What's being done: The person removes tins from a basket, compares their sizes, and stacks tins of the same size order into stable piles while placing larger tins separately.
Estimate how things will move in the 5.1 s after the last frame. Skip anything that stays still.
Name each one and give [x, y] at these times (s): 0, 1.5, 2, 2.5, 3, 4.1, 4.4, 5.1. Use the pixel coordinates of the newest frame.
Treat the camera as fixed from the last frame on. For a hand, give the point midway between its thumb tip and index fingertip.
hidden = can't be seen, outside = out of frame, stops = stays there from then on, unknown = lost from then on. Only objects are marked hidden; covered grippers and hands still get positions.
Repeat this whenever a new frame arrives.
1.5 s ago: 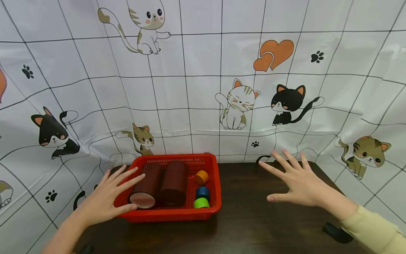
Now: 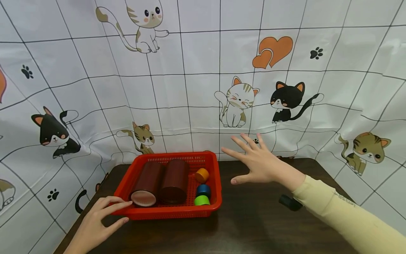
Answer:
right hand: [224, 164] [193, 146] [192, 149] [188, 159] [189, 166] [197, 174] [196, 174] [195, 170]

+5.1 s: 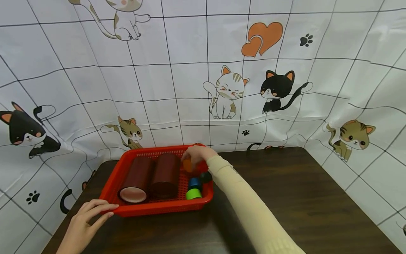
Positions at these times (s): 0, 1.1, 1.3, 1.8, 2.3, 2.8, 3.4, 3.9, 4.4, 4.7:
small orange tin: [190, 164] [194, 145] [195, 143] [205, 141] [218, 145] [222, 150] [223, 158] [222, 164] [225, 169] [226, 172]
right hand: [185, 164] [190, 145] [193, 142] [203, 139] [215, 144] [219, 150] [220, 157] [219, 163] [222, 168] [223, 172]

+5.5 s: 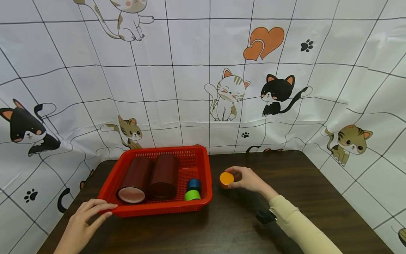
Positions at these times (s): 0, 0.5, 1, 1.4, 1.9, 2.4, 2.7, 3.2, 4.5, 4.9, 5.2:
small orange tin: [226, 180] [225, 186] [226, 191] [228, 194] [229, 194] [228, 195] [228, 195] stops
right hand: [224, 178] [223, 183] [225, 187] [226, 189] [228, 191] [227, 191] [227, 190] [228, 189] [214, 161] [202, 161] [194, 163]

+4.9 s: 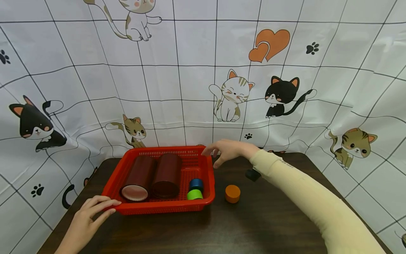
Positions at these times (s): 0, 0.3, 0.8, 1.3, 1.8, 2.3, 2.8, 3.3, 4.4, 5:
small blue tin: [197, 184] [197, 184] [197, 184] [197, 184] [197, 184] [195, 185] [194, 184] [192, 181] [189, 168] [197, 161]
right hand: [205, 161] [197, 162] [187, 167] [185, 176] [187, 181] [189, 186] [188, 184] [186, 181] [186, 165] [196, 159]

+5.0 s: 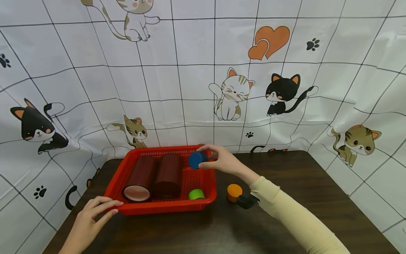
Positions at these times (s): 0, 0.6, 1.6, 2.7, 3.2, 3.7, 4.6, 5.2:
small blue tin: [198, 160] [212, 160] [223, 162] [234, 174] [235, 178] [235, 182] [235, 186] [235, 187]
right hand: [196, 158] [209, 159] [219, 162] [231, 172] [232, 176] [232, 180] stops

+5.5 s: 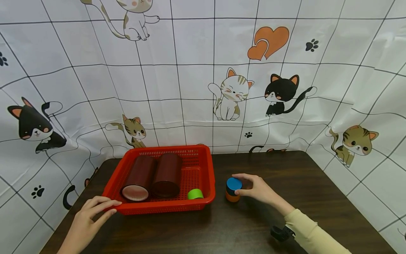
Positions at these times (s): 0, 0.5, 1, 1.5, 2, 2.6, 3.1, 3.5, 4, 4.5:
right hand: [231, 183] [231, 183] [231, 184] [231, 180] [223, 169] [207, 163] [197, 171] [190, 176] [182, 181] [186, 186]

